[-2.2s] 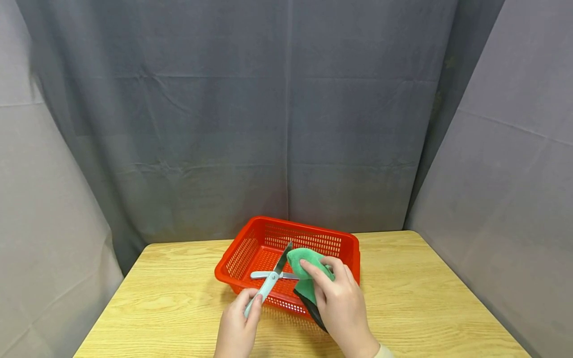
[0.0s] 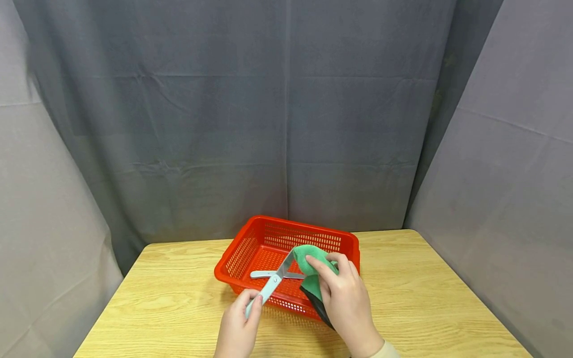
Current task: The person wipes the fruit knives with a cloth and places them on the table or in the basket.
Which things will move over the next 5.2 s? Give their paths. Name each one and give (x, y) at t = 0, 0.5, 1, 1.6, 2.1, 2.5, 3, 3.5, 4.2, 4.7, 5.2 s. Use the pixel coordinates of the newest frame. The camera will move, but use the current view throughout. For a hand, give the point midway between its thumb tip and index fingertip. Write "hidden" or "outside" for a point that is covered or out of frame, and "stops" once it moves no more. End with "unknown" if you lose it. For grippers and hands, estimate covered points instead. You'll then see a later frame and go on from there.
green cloth with dark edge: (313, 271) (310, 272) (302, 280) (302, 281) (310, 275) (317, 272) (309, 275) (301, 283) (301, 283) (310, 275) (316, 272)
right hand: (322, 264) (318, 266) (308, 276) (308, 277) (318, 268) (325, 263) (317, 269) (306, 278) (306, 278) (317, 269) (326, 263)

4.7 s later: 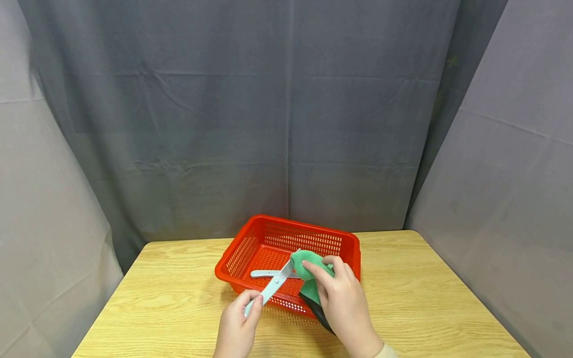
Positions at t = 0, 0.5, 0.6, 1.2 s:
right hand: (318, 269) (327, 263) stops

